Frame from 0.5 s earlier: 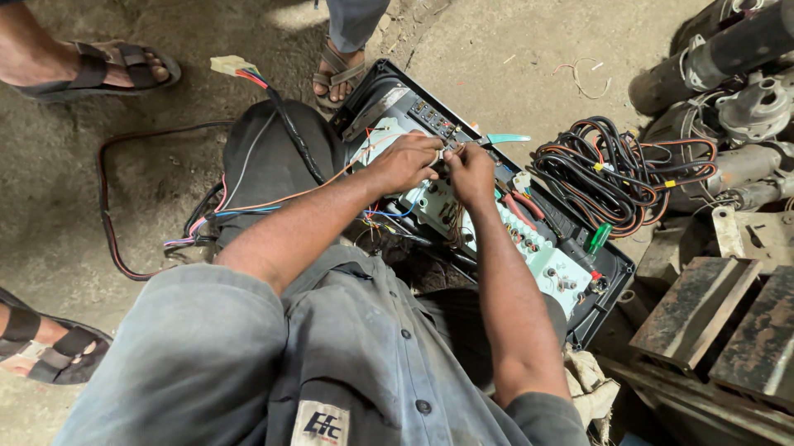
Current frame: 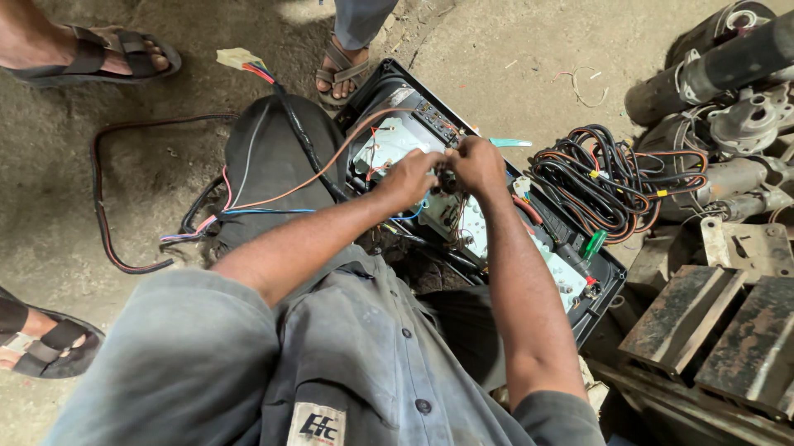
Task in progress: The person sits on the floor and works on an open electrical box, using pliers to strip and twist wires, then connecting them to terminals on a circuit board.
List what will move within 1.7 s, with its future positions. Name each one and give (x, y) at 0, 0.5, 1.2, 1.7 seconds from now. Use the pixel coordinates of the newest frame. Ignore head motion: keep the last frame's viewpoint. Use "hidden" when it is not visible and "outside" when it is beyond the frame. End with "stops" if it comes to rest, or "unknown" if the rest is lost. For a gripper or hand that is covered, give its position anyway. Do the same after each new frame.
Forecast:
thin orange wire: (347, 140) (350, 160) (358, 163) (354, 191)

